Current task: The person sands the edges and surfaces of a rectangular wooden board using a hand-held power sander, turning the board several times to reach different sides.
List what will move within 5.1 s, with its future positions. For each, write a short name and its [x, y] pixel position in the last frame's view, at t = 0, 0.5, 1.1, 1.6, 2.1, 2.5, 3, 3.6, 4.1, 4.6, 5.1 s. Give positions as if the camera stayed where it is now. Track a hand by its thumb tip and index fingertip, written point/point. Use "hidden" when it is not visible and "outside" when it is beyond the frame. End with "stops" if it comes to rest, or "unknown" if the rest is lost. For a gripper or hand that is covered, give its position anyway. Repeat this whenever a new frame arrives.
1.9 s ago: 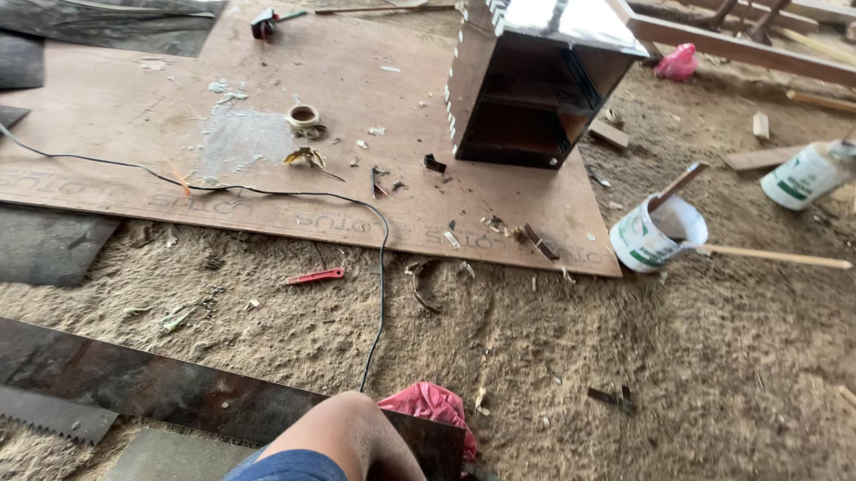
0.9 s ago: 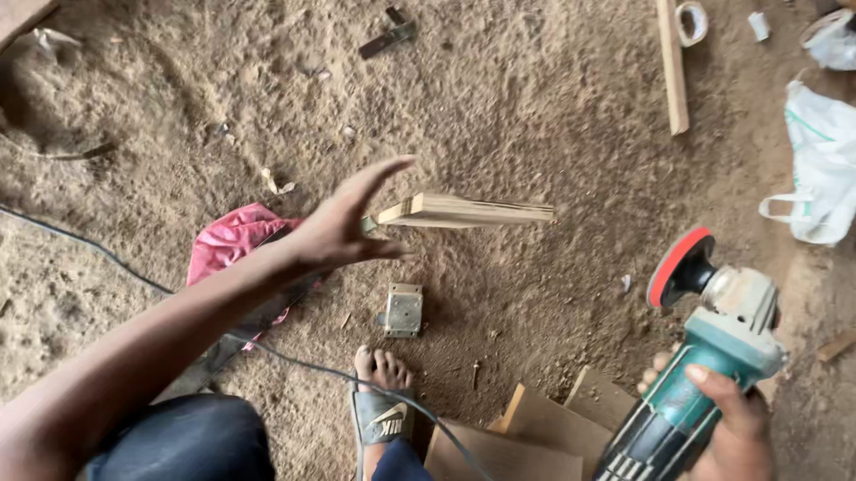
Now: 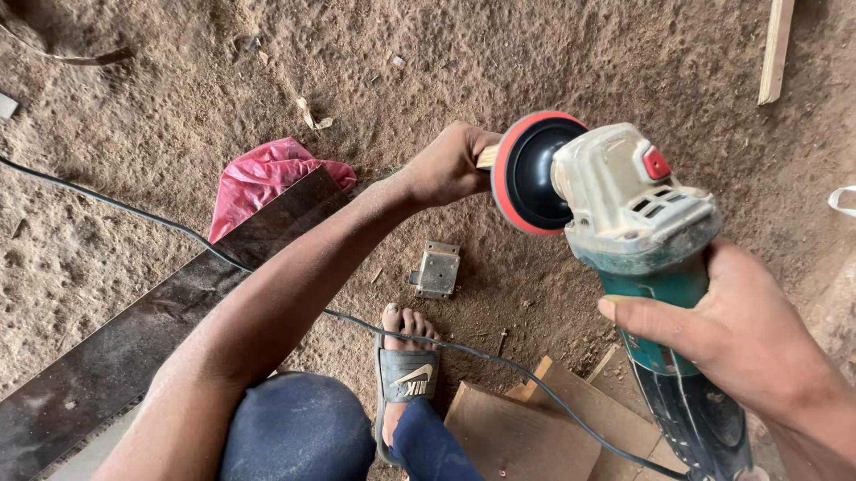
rectangular plywood board: [488, 158] [494, 163] [498, 167] [504, 170] [520, 170] [511, 169] [516, 177] [533, 183] [478, 174] [500, 177] [504, 176]
teal power sander with red disc: [649, 261] [641, 264] [639, 272] [639, 276] [659, 288] [645, 280] [675, 289] [767, 298] [642, 269] [657, 278] [657, 280]
left hand: [513, 185]/[516, 167] [510, 188]/[526, 157] [512, 189]/[525, 157] [509, 185]/[524, 161] [512, 185]/[523, 165] [514, 188]/[521, 169] [512, 185]/[533, 163] [507, 184]/[530, 164] [513, 185]/[512, 181] [515, 189]/[529, 169] [519, 189]/[537, 165]
right hand: [615, 309]/[624, 265] [609, 308]/[614, 269] [601, 313]/[607, 273] [602, 315]/[611, 274] [617, 320]/[626, 278] [603, 316]/[608, 272] [640, 318]/[644, 287] [721, 314]/[719, 282] [607, 309]/[615, 266] [617, 312]/[620, 272] [617, 311]/[622, 268]

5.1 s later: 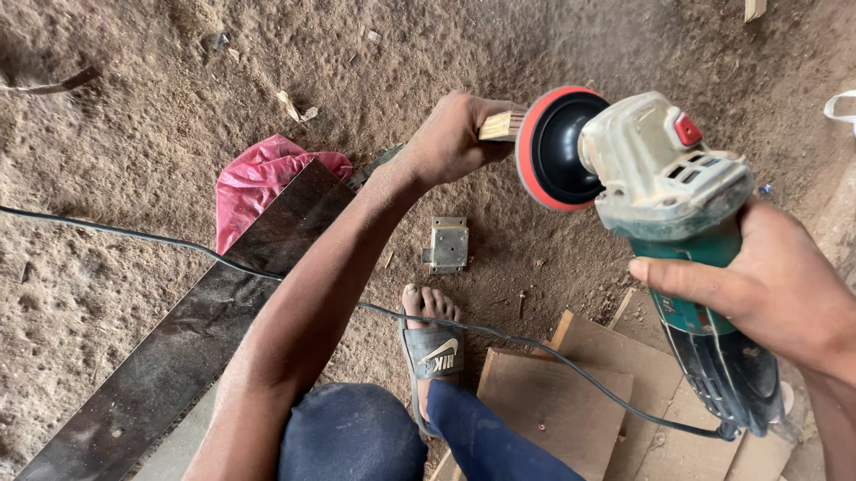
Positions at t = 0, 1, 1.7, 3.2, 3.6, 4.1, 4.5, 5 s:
rectangular plywood board: [502, 126] [490, 125] [489, 129] [506, 100] [498, 96] [479, 99] [501, 106] [495, 104]
teal power sander with red disc: [679, 234] [663, 225] [666, 235] [780, 238] [761, 223] [673, 180] [698, 184] [689, 199]
left hand: [519, 149]/[535, 120] [520, 150]/[522, 130] [509, 151]/[522, 124] [494, 77]/[501, 58] [493, 81]/[496, 58] [499, 123]/[501, 115] [500, 128]/[511, 106] [503, 127]/[513, 110]
right hand: [638, 273]/[639, 224] [627, 266]/[625, 218] [628, 274]/[629, 234] [756, 250]/[748, 222] [732, 246]/[718, 228] [636, 230]/[632, 182] [653, 224]/[658, 161] [648, 239]/[647, 183]

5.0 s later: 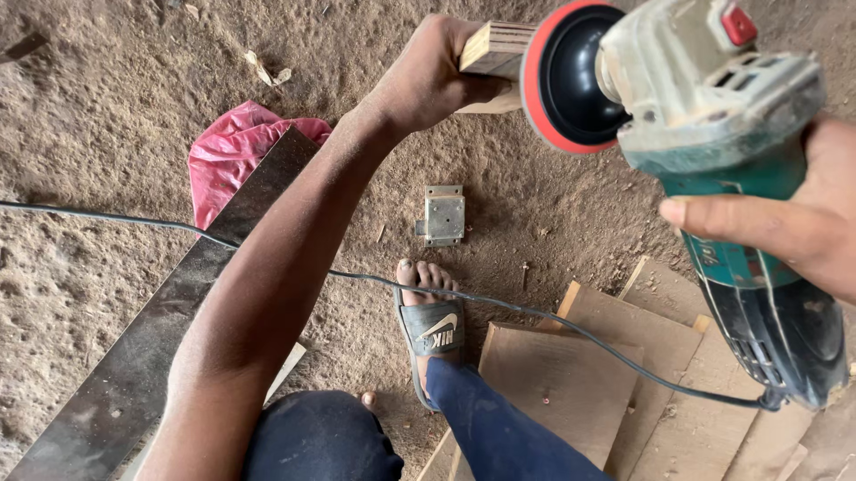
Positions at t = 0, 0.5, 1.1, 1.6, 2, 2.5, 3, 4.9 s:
rectangular plywood board: [498, 56] [492, 61] [515, 66] [483, 57] [503, 65] [509, 71] [492, 65] hidden
teal power sander with red disc: [729, 167] [715, 150] [746, 170] [704, 164] [722, 173] [727, 169] [716, 176] [788, 225]
left hand: [507, 85]/[519, 63] [513, 91]/[519, 69] [501, 90]/[513, 66] [514, 93]/[520, 59] [503, 94]/[511, 67] [499, 94]/[506, 72] [495, 99]/[507, 57] unknown
right hand: [675, 217]/[677, 148] [661, 200]/[660, 133] [687, 212]/[688, 157] [652, 210]/[648, 155] [671, 210]/[672, 167] [681, 206]/[681, 146] [665, 218]/[662, 173] [765, 231]/[749, 217]

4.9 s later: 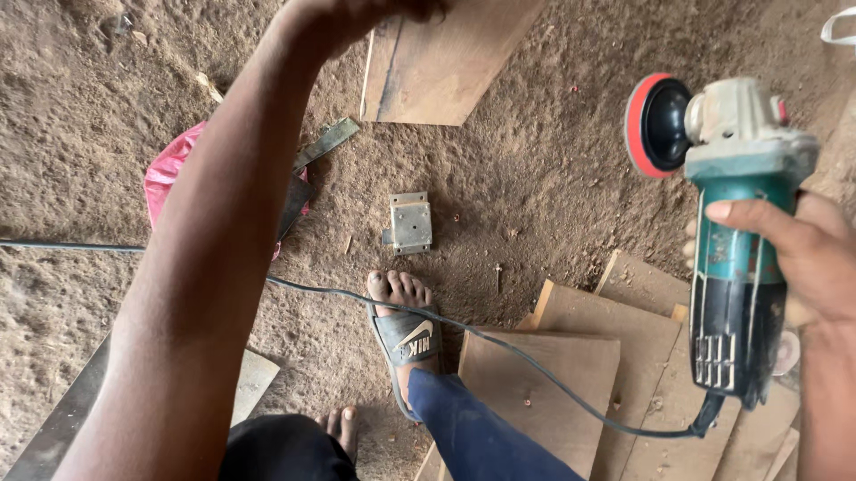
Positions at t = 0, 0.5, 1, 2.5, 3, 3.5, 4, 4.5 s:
rectangular plywood board: hidden hidden [448, 53] [472, 73] [464, 73] [443, 68] [434, 69] [420, 68]
teal power sander with red disc: [742, 207] [727, 221] [737, 205] [697, 170] [675, 168] [638, 165] [630, 157] [614, 145]
right hand: [721, 215]/[708, 202] [707, 231]/[694, 224] [713, 226]/[699, 202] [644, 200]/[645, 163] [627, 204]/[633, 164] [600, 206]/[604, 161] [595, 199]/[600, 155] [579, 188]/[583, 144]

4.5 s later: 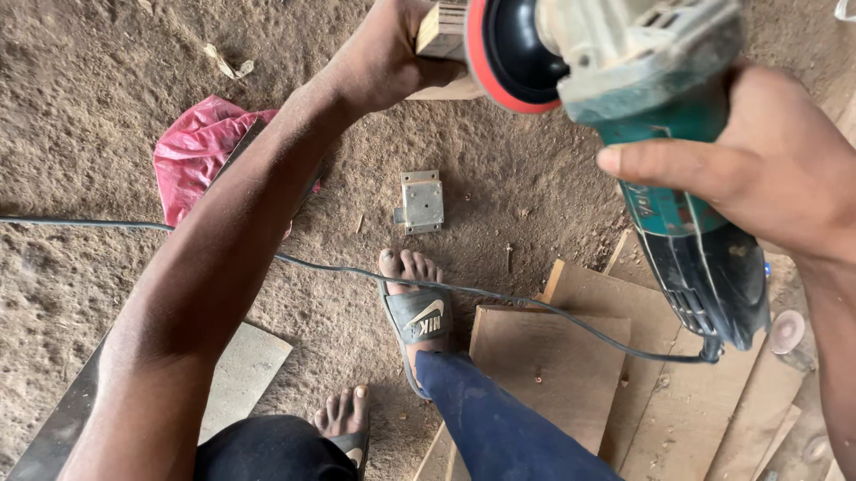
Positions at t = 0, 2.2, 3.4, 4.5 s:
rectangular plywood board: [445, 37] [462, 34] [558, 20] [514, 77]
teal power sander with red disc: [662, 123] [721, 222] [733, 244] [756, 241]
left hand: [465, 78]/[480, 36] outside [506, 35]/outside outside
right hand: [623, 170]/[624, 122] [703, 222]/[695, 213] [721, 245]/[703, 219] [745, 253]/[731, 223]

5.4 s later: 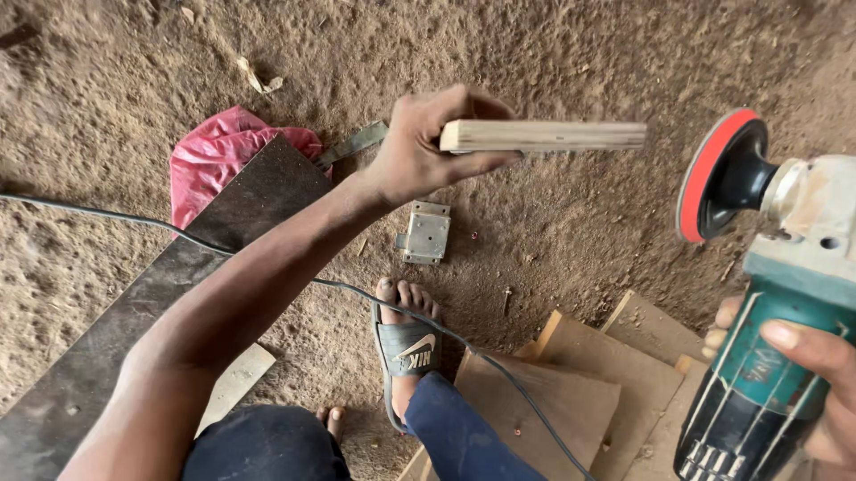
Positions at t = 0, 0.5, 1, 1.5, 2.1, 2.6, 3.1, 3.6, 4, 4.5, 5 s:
rectangular plywood board: [542, 136] [481, 163] [475, 151] [470, 149] [473, 142] [480, 141] [476, 136] [516, 138] [542, 96] [578, 48] [579, 38]
teal power sander with red disc: [789, 301] [685, 291] [667, 285] [663, 285] [660, 286] [664, 287] [659, 282] [717, 278] [765, 268] [733, 285] [712, 295]
left hand: [508, 157]/[502, 118] [498, 177]/[519, 141] [502, 170]/[515, 133] [498, 169]/[509, 134] [500, 165]/[510, 129] [498, 162]/[510, 130] [499, 162]/[508, 126] [494, 155]/[509, 131] [487, 132]/[500, 91] [551, 68]/[552, 11] [562, 57]/[565, 11]
right hand: [773, 332]/[729, 316] [644, 330]/[648, 274] [622, 323]/[641, 269] [614, 325]/[637, 275] [612, 320]/[634, 269] [618, 317]/[626, 270] [611, 314]/[620, 261] [675, 304]/[674, 263] [737, 269]/[736, 267] [710, 284]/[707, 276] [692, 291]/[688, 286]

